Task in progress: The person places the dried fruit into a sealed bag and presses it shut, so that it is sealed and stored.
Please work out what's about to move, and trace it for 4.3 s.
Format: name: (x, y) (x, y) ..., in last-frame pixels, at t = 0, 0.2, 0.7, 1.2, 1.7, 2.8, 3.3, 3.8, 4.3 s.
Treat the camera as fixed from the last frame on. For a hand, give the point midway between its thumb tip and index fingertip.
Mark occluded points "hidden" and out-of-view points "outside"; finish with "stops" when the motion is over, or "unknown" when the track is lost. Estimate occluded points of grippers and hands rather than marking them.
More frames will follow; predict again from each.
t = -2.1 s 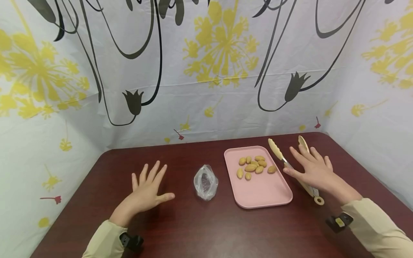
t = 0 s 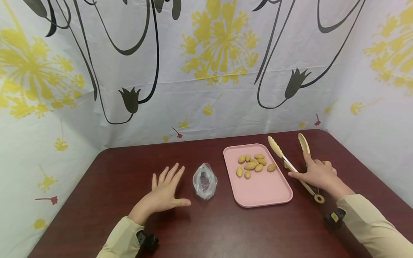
cream-tipped metal tongs: (299, 170) (300, 170) (302, 170) (302, 170) (301, 168) (303, 167) (304, 169) (307, 172) (308, 178)
right hand: (300, 161) (301, 162) (307, 166) (303, 165) (303, 166) (302, 169) (305, 171) (306, 177) (308, 178)

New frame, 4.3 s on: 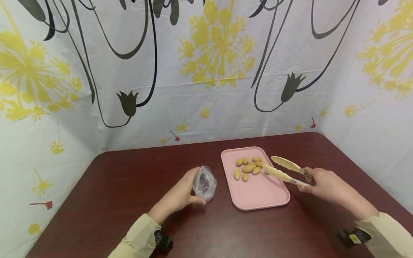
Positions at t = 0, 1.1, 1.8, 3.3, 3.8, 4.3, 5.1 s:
cream-tipped metal tongs: (305, 180) (303, 181) (300, 184) (286, 182) (267, 182) (246, 184) (245, 180)
tan almond in shell: (267, 172) (266, 170) (264, 173) (247, 171) (230, 172) (210, 177) (206, 185)
right hand: (305, 181) (303, 184) (300, 186) (285, 186) (268, 185) (247, 186) (245, 181)

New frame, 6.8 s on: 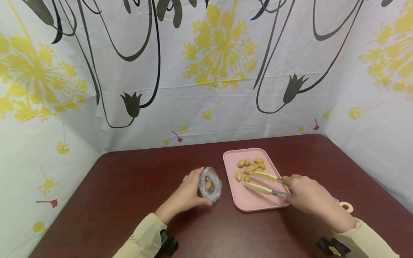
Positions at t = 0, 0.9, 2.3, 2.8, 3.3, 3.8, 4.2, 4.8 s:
cream-tipped metal tongs: (286, 189) (286, 189) (262, 187) (254, 188) (262, 184) (275, 186) stops
tan almond in shell: (247, 178) (247, 178) (221, 178) (213, 181) (214, 189) stops
left hand: (212, 184) (214, 184) (217, 184) (219, 184) (219, 183) (218, 186) (220, 186) (220, 183)
right hand: (287, 190) (286, 191) (261, 189) (254, 189) (262, 187) (275, 188) stops

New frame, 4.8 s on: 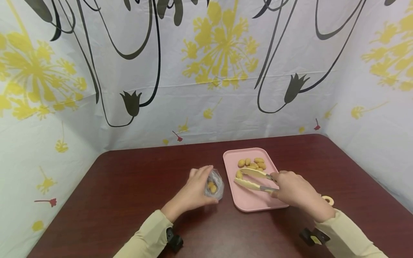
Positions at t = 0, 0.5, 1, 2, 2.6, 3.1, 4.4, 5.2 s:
cream-tipped metal tongs: (274, 185) (275, 186) (275, 187) (258, 183) (246, 183) (250, 184) (287, 182) (295, 184)
tan almond in shell: (239, 175) (239, 174) (239, 175) (218, 172) (211, 175) (211, 178) stops
right hand: (277, 189) (279, 189) (278, 191) (259, 188) (249, 188) (251, 187) (288, 186) (298, 187)

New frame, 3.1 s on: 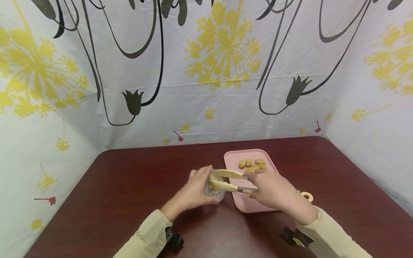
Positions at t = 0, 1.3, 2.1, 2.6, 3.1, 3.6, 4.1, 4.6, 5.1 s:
cream-tipped metal tongs: (251, 185) (288, 184) (296, 186) (299, 191) (295, 189) (293, 189) (275, 186) (253, 186) (249, 185)
tan almond in shell: hidden (258, 174) (259, 173) (256, 176) (256, 178) (253, 176) (234, 176) (213, 178) (210, 183)
right hand: (252, 188) (289, 188) (299, 189) (300, 195) (296, 193) (293, 192) (276, 192) (254, 189) (250, 188)

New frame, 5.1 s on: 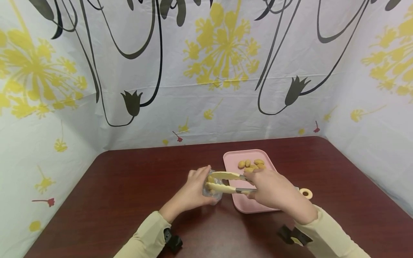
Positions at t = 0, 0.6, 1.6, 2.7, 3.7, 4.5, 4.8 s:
cream-tipped metal tongs: (248, 186) (269, 183) (291, 180) (298, 177) (280, 178) (249, 180) (245, 179)
tan almond in shell: (261, 166) (261, 166) hidden (261, 166) (238, 167) (212, 175) (209, 175)
right hand: (250, 189) (268, 186) (292, 184) (300, 182) (278, 180) (251, 185) (248, 184)

